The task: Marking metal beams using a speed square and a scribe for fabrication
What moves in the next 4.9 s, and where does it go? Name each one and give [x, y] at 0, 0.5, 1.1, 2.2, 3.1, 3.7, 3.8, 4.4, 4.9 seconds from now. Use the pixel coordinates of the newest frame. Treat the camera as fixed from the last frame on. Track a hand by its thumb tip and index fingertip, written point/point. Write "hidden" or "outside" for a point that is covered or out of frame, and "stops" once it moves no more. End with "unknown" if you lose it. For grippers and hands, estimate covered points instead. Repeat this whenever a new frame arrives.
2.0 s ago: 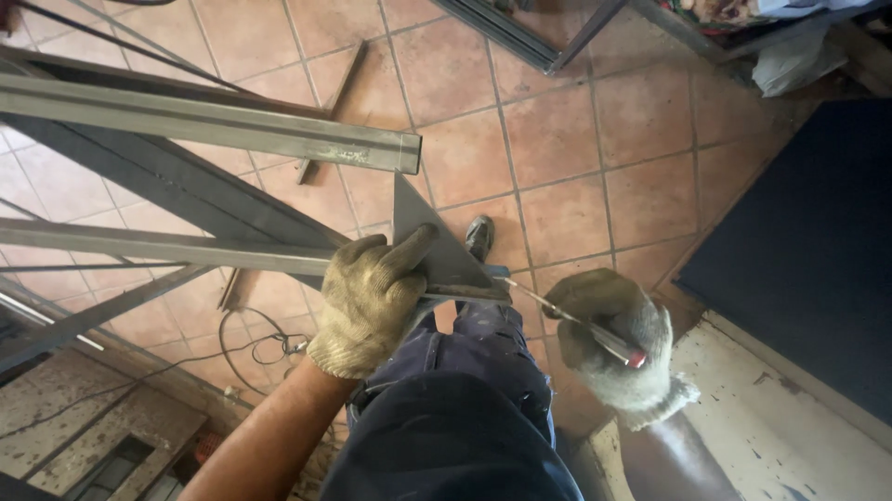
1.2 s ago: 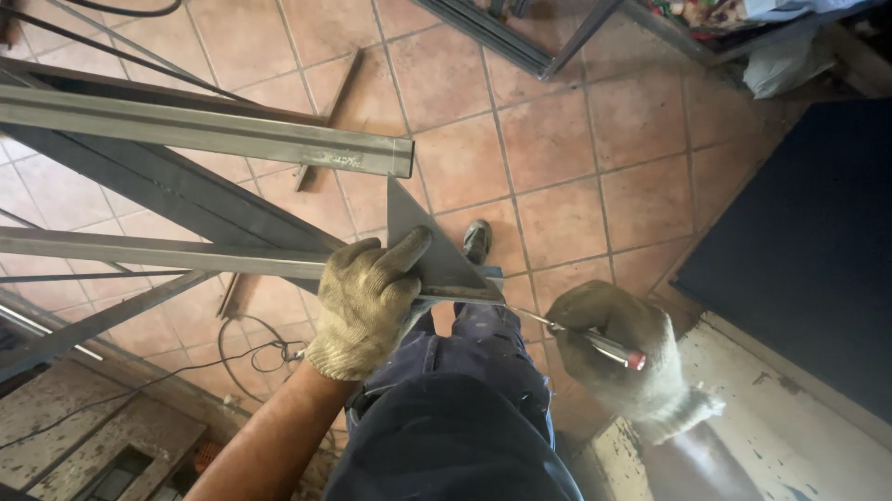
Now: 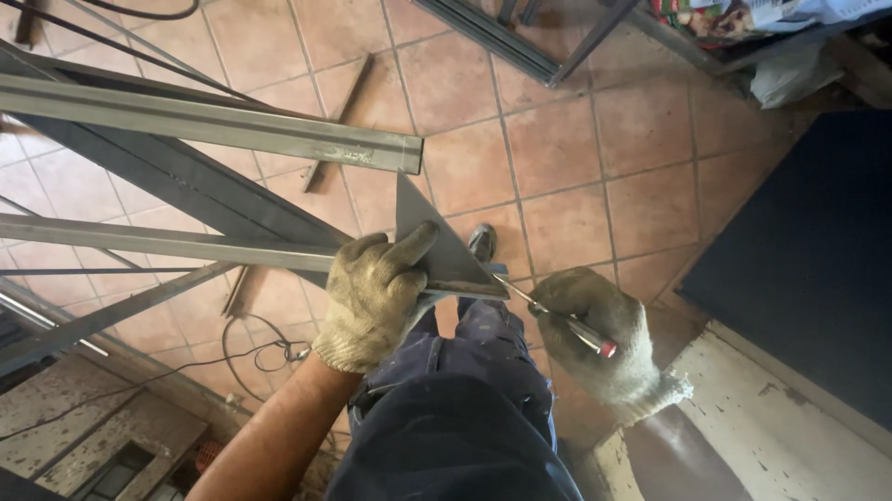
triangular metal speed square: [438, 253] [428, 262] [496, 275] [443, 241] [460, 264] [466, 251] stops
metal scribe with red cap: [563, 319] [610, 322] [586, 264] [551, 287] [488, 331] [481, 337] [485, 344] stops
long plain rectangular steel tube: [237, 250] [237, 250] [237, 250] [215, 238] [210, 253] [227, 249] stops
left hand: [450, 284]/[425, 274] [430, 289]/[409, 280] [436, 307]/[402, 256] [418, 281]/[439, 253] [432, 304]/[467, 271] [453, 290]/[475, 243] [461, 291]/[466, 234] [456, 285]/[480, 245] [456, 283]/[480, 245]
right hand: [534, 314]/[541, 303] [575, 312]/[566, 279] [538, 271]/[550, 250] [532, 271]/[524, 238] [464, 320]/[475, 298] [459, 335]/[469, 306] [465, 340]/[475, 310] [471, 335]/[478, 312] [466, 333]/[471, 311]

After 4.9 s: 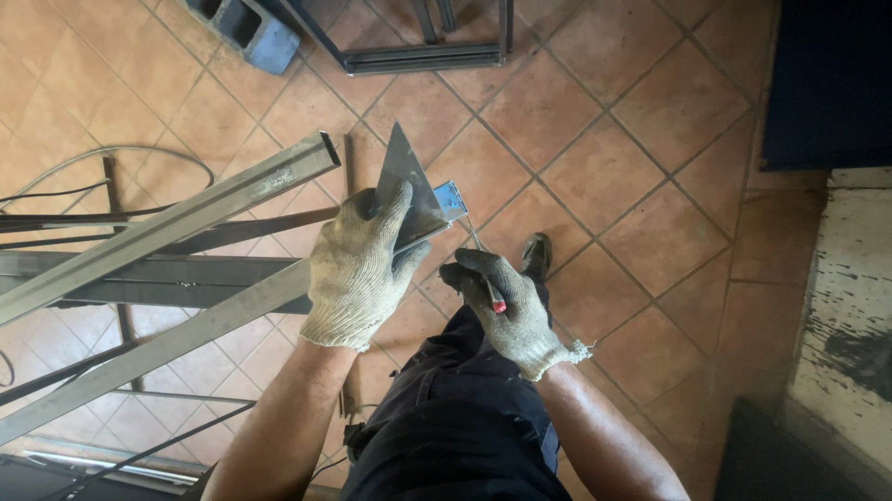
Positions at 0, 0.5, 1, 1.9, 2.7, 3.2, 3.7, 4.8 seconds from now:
triangular metal speed square: [407, 192] [407, 193] [400, 189] [393, 188] [402, 188] [403, 191] [357, 285] outside
metal scribe with red cap: [486, 276] [504, 287] [476, 236] [457, 224] [504, 260] [509, 266] [575, 321] outside
left hand: [423, 237]/[411, 183] [419, 250]/[407, 181] [395, 236]/[375, 190] [392, 230]/[371, 215] [424, 247]/[394, 202] [391, 239]/[395, 189] [387, 321]/[338, 265] outside
right hand: [462, 281]/[452, 256] [471, 279]/[479, 248] [454, 242]/[467, 212] [446, 218]/[447, 209] [472, 261]/[460, 264] [475, 257]/[488, 284] [532, 304]/[524, 278] outside

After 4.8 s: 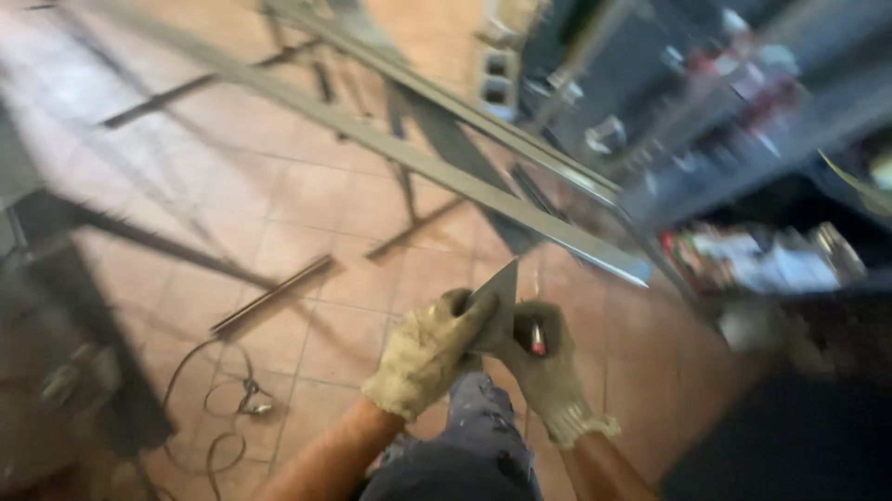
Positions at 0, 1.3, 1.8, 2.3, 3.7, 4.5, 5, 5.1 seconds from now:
triangular metal speed square: [493, 309] [597, 210] [622, 225] [637, 225] [327, 387] outside outside outside
metal scribe with red cap: [537, 323] [618, 245] [710, 315] [728, 304] [412, 377] outside outside outside
left hand: [477, 362]/[492, 293] [570, 234]/[585, 203] [614, 242]/[621, 250] [651, 244]/[650, 251] [300, 443]/[272, 420] outside outside outside
right hand: [493, 335]/[517, 323] [598, 221]/[613, 234] [680, 299]/[698, 302] [711, 288]/[722, 290] [385, 394]/[388, 378] outside outside outside

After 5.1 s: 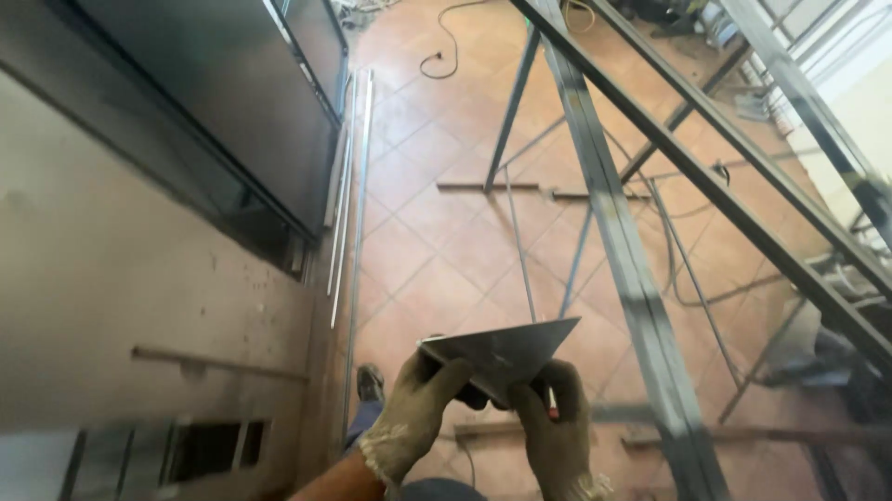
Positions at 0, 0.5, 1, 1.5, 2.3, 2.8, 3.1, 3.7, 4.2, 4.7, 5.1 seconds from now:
triangular metal speed square: [502, 355] [444, 61] outside outside outside outside outside outside outside outside outside
metal scribe with red cap: [551, 397] [483, 84] outside outside outside outside outside outside outside outside outside
long plain rectangular steel tube: [711, 184] [711, 184] [711, 184] outside outside outside outside outside outside outside outside
left hand: [469, 363]/[473, 362] [423, 49]/[432, 69] outside outside outside outside outside outside outside outside outside
right hand: [518, 391]/[530, 383] [435, 103]/[445, 82] outside outside outside outside outside outside outside outside outside

